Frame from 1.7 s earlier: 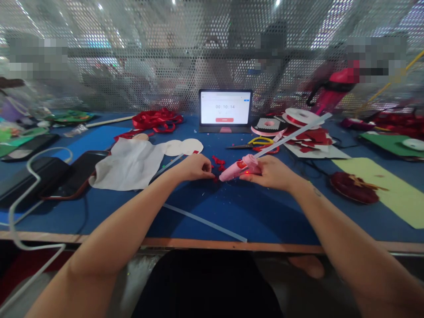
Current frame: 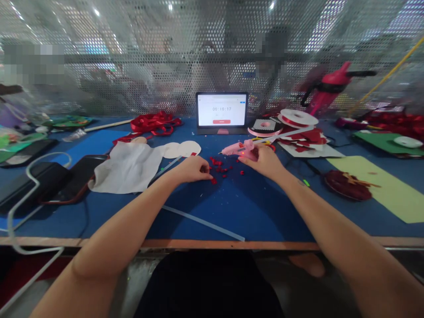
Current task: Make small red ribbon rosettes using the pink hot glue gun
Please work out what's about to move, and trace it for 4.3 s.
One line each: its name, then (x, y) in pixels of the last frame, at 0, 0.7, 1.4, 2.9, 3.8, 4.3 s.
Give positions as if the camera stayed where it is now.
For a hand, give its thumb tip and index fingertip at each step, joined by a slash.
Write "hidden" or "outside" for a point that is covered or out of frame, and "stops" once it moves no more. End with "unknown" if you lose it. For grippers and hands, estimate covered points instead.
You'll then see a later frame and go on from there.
small red ribbon rosette: (213, 181) (213, 180) (214, 180) (228, 167) (229, 161) (230, 164)
left hand: (212, 178)/(205, 177) (212, 178)/(205, 178) (211, 178)/(206, 178) (224, 166)/(224, 166) (224, 165)/(225, 165) (225, 167)/(229, 169)
right hand: (240, 158)/(247, 151) (244, 147)/(254, 162) (219, 181)/(220, 181) (238, 166)/(237, 167) (240, 162)/(239, 159) (236, 168)/(233, 164)

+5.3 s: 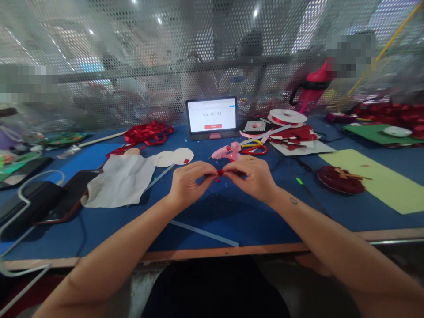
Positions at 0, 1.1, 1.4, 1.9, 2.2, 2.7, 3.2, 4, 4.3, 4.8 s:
small red ribbon rosette: (220, 172) (219, 173) (218, 175) (217, 172) (215, 174) (217, 174) (183, 175) (183, 175) (183, 175) hidden
small red ribbon rosette: hidden hidden hidden hidden hidden hidden hidden hidden (191, 156) (208, 185)
left hand: (215, 174)/(218, 176) (213, 174)/(217, 175) (214, 177)/(215, 177) (211, 176)/(215, 178) (217, 173)/(212, 179) (220, 179)/(218, 179) (187, 145)/(188, 146) (189, 170)/(191, 172) (190, 155)/(189, 157) (207, 186)/(209, 188)
right hand: (226, 172)/(223, 173) (227, 176)/(223, 179) (224, 180)/(223, 182) (227, 173)/(219, 173) (229, 168)/(222, 167) (221, 176)/(220, 176) (227, 170)/(223, 169) (227, 167)/(230, 171) (227, 168)/(230, 172) (238, 156)/(249, 165)

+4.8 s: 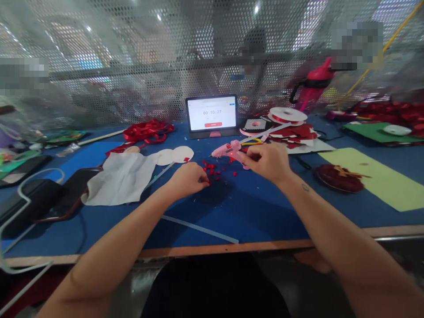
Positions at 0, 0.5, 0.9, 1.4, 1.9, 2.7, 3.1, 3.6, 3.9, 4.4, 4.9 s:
pink hot glue gun: (229, 149) (229, 149) (230, 150) (249, 135) (243, 142) (242, 145) (234, 157) (225, 168) stops
left hand: (206, 184)/(208, 186) (203, 178)/(202, 179) (204, 183)/(211, 183) (205, 183)/(202, 180) (205, 187)/(207, 188) (202, 182)/(204, 183) (198, 178)/(200, 179) stops
right hand: (238, 154)/(249, 163) (237, 162)/(239, 154) (233, 163)/(238, 161) (243, 147)/(245, 149) (241, 154)/(243, 155) (239, 157)/(245, 160) (234, 169)/(240, 168) (225, 177)/(239, 176) (225, 177)/(237, 175) (226, 178)/(238, 176) (227, 175)/(236, 171)

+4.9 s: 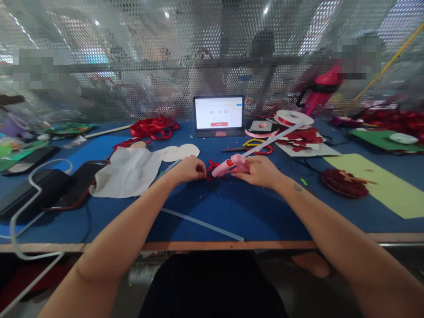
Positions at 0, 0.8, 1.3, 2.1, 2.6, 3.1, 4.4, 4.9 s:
pink hot glue gun: (233, 164) (234, 166) (234, 166) (231, 165) (229, 164) (236, 153) (243, 148) (243, 148)
right hand: (233, 174)/(241, 171) (233, 176)/(241, 172) (234, 175)/(241, 171) (233, 175)/(238, 171) (230, 175)/(239, 171) (235, 164)/(247, 164) (213, 184)/(215, 181) (212, 179)/(214, 179)

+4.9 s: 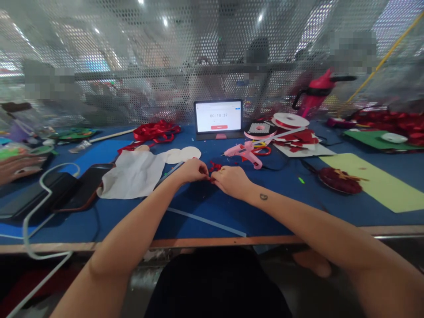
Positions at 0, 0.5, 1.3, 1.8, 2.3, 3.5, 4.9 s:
small red ribbon rosette: (210, 178) (209, 169) (224, 165) (223, 165) (223, 160) (226, 162) (224, 165)
left hand: (207, 179)/(207, 178) (207, 169)/(206, 172) (221, 164)/(220, 164) (220, 165)/(220, 166) (218, 162)/(221, 163) (221, 164)/(223, 165) (217, 166)/(222, 165)
right hand: (214, 180)/(216, 179) (217, 176)/(219, 178) (229, 164)/(227, 164) (230, 165)/(226, 164) (229, 162)/(227, 160) (231, 162)/(228, 161) (232, 166)/(227, 167)

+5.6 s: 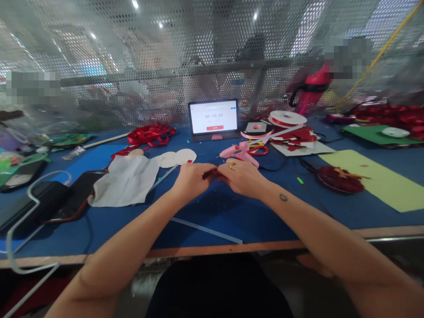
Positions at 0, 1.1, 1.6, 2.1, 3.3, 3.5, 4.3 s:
small red ribbon rosette: (217, 171) (217, 172) (217, 170) (206, 168) (187, 175) (187, 175) hidden
small red ribbon piece: (189, 162) (189, 162) (189, 162) (189, 162) (189, 162) (191, 164) (208, 166)
left hand: (212, 173)/(218, 173) (222, 179)/(219, 180) (217, 171)/(215, 174) (210, 166)/(204, 170) (186, 173)/(185, 174) (187, 171)/(186, 172) (208, 164)/(206, 162)
right hand: (222, 175)/(221, 175) (222, 174)/(223, 178) (222, 166)/(221, 173) (227, 156)/(225, 166) (235, 167)/(242, 173) (245, 172)/(262, 179) (237, 163)/(244, 163)

